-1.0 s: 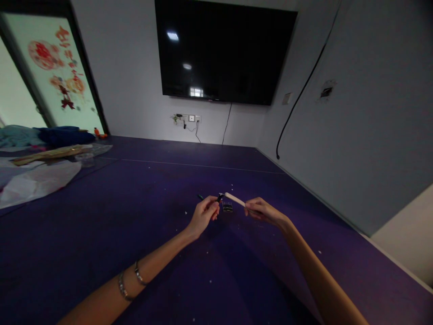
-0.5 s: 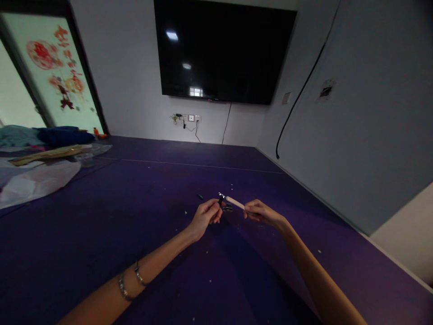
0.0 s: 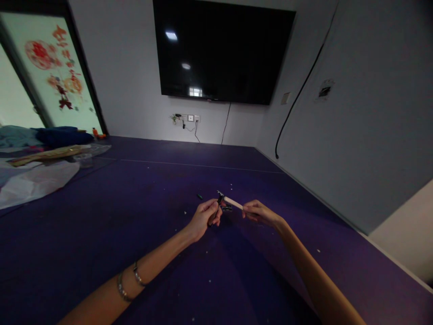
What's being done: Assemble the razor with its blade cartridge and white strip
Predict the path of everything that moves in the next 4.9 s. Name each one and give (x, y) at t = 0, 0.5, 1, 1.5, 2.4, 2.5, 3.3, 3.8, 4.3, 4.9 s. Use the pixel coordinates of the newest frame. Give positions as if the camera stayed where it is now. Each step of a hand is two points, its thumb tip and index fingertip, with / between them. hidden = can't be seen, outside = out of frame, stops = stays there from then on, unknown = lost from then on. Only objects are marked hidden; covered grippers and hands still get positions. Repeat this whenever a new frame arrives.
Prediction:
long white strip: (235, 204) (236, 200) (234, 201) (236, 203) (233, 194) (231, 199) (235, 200) (232, 189) (225, 202) (221, 213)
left hand: (219, 202)/(224, 207) (220, 203)/(225, 208) (220, 203)/(225, 208) (220, 203)/(224, 207) (218, 202)/(220, 203) stops
right hand: (243, 207)/(243, 217) (243, 205)/(243, 214) (241, 206)/(241, 215) (242, 207)/(240, 216) (245, 200)/(242, 205) (244, 203)/(243, 210) (248, 203)/(257, 214) (245, 198)/(242, 205) (228, 210)/(224, 218) (223, 226)/(219, 236)

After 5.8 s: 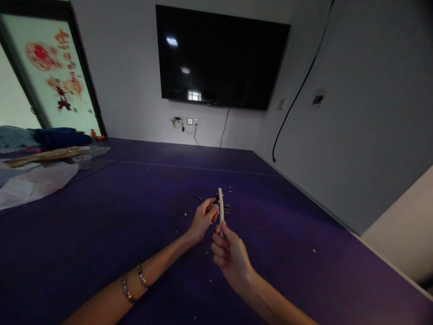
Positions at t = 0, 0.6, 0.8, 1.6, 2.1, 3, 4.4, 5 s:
black and silver razor handle: (215, 203) (214, 203) (215, 202) (216, 202) (216, 204) (211, 211) (214, 211) (215, 211)
long white strip: (222, 212) (225, 215) (223, 214) (224, 215) (224, 220) (234, 189) (225, 205) (225, 205)
left hand: (220, 206)/(220, 203) (220, 206)/(220, 202) (220, 206)/(219, 203) (221, 207)/(221, 203) (220, 206)/(220, 203) (217, 206)/(215, 207) (216, 213)/(218, 215) (216, 214)/(218, 214)
right hand: (222, 223)/(220, 234) (225, 224)/(222, 234) (224, 224)/(221, 235) (226, 228)/(222, 238) (225, 231)/(221, 240) (235, 195)/(229, 198) (228, 204)/(232, 211) (229, 205)/(232, 212)

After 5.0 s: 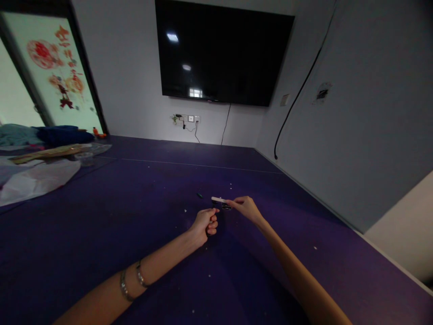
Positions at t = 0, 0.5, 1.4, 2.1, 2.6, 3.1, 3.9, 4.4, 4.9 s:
black and silver razor handle: (214, 208) (212, 206) (214, 206) (214, 202) (208, 184) (206, 183) (208, 189) (209, 192) (210, 194)
long white strip: (225, 201) (225, 201) (228, 203) (236, 192) (230, 195) (219, 221) stops
left hand: (216, 210)/(218, 211) (214, 209)/(217, 209) (215, 210)/(218, 210) (217, 205)/(219, 206) (212, 189)/(214, 189) (211, 187)/(212, 189) (212, 192)/(213, 194) (213, 195)/(214, 196) (213, 197)/(215, 198)
right hand: (229, 201)/(232, 209) (229, 201)/(232, 209) (232, 203)/(234, 210) (238, 198)/(236, 197) (232, 201)/(231, 209) (219, 216)/(222, 218) (219, 209)/(224, 214) (228, 204)/(226, 202) (228, 204)/(225, 203)

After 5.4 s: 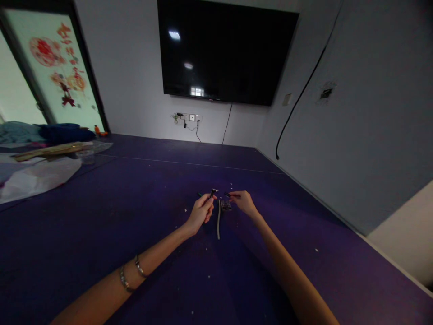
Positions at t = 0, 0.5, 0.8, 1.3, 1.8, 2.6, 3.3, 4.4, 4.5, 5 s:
black and silver razor handle: (211, 196) (210, 197) (215, 204) (216, 207) (216, 208) (216, 208) (217, 208) (217, 210) (217, 209) (211, 198)
dark razor blade cartridge: (229, 194) (228, 192) (222, 189) (217, 192) (217, 192) (218, 192) (218, 193) (219, 193) (220, 193) (211, 183)
left hand: (215, 199)/(216, 199) (210, 197)/(215, 197) (217, 204)/(217, 203) (221, 208)/(218, 206) (221, 208)/(218, 206) (221, 208)/(218, 206) (222, 208)/(219, 206) (224, 208)/(223, 208) (223, 208)/(223, 207) (216, 197)/(215, 195)
right hand: (232, 196)/(227, 195) (233, 194)/(226, 190) (228, 193)/(222, 187) (224, 193)/(218, 187) (224, 194)/(217, 188) (226, 194)/(219, 190) (227, 194)/(223, 194) (228, 196)/(225, 196) (228, 195)/(225, 195) (224, 201)/(225, 200)

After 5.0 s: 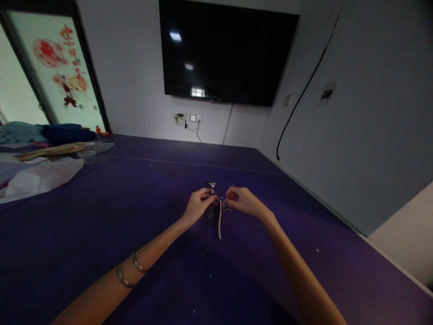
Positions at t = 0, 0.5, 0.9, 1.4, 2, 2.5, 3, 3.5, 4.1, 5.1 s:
black and silver razor handle: (212, 198) (206, 198) (206, 200) (210, 207) (207, 213) (214, 213) stops
dark razor blade cartridge: (212, 183) (205, 182) (208, 184) (214, 200) stops
teal and black blade cartridge: (201, 195) (201, 195) (201, 195) (201, 195) (201, 195) (201, 195) (201, 194) (202, 194) (210, 193) (220, 203)
left hand: (217, 197)/(216, 195) (214, 194)/(211, 192) (213, 193)/(210, 195) (196, 182)/(198, 187) (194, 182)/(198, 188) (195, 194)/(196, 193) (203, 197)/(201, 192) (205, 196)/(202, 191) (211, 197)/(210, 189) (218, 211)/(221, 200)
right hand: (225, 201)/(226, 200) (205, 210)/(209, 211) (208, 210)/(211, 215) (213, 212)/(214, 221) (213, 214)/(216, 221) (243, 205)/(243, 212) (241, 207)/(242, 214) (241, 208)/(242, 214) (241, 207)/(242, 214) (221, 207)/(223, 202)

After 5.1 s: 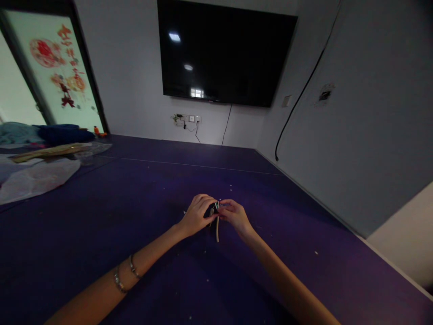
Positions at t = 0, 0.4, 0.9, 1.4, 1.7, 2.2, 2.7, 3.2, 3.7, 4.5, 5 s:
teal and black blade cartridge: (217, 206) (217, 207) (216, 205) (215, 212) (215, 212) (229, 203) (229, 205) (228, 207) (227, 207) hidden hidden
left hand: (216, 214)/(219, 202) (210, 210)/(217, 205) (211, 208)/(212, 208) (210, 214)/(211, 216) (211, 213)/(212, 215) (219, 211)/(222, 198) (225, 212)/(230, 200) (225, 212)/(229, 200) (226, 213)/(229, 206) stops
right hand: (219, 210)/(221, 204) (219, 213)/(221, 205) (225, 206)/(223, 203) (222, 214)/(217, 211) (222, 215)/(218, 212) (235, 204)/(233, 204) (232, 206)/(231, 205) (231, 207)/(229, 206) (232, 209)/(229, 207) (229, 209)/(226, 209) (228, 209)/(226, 210)

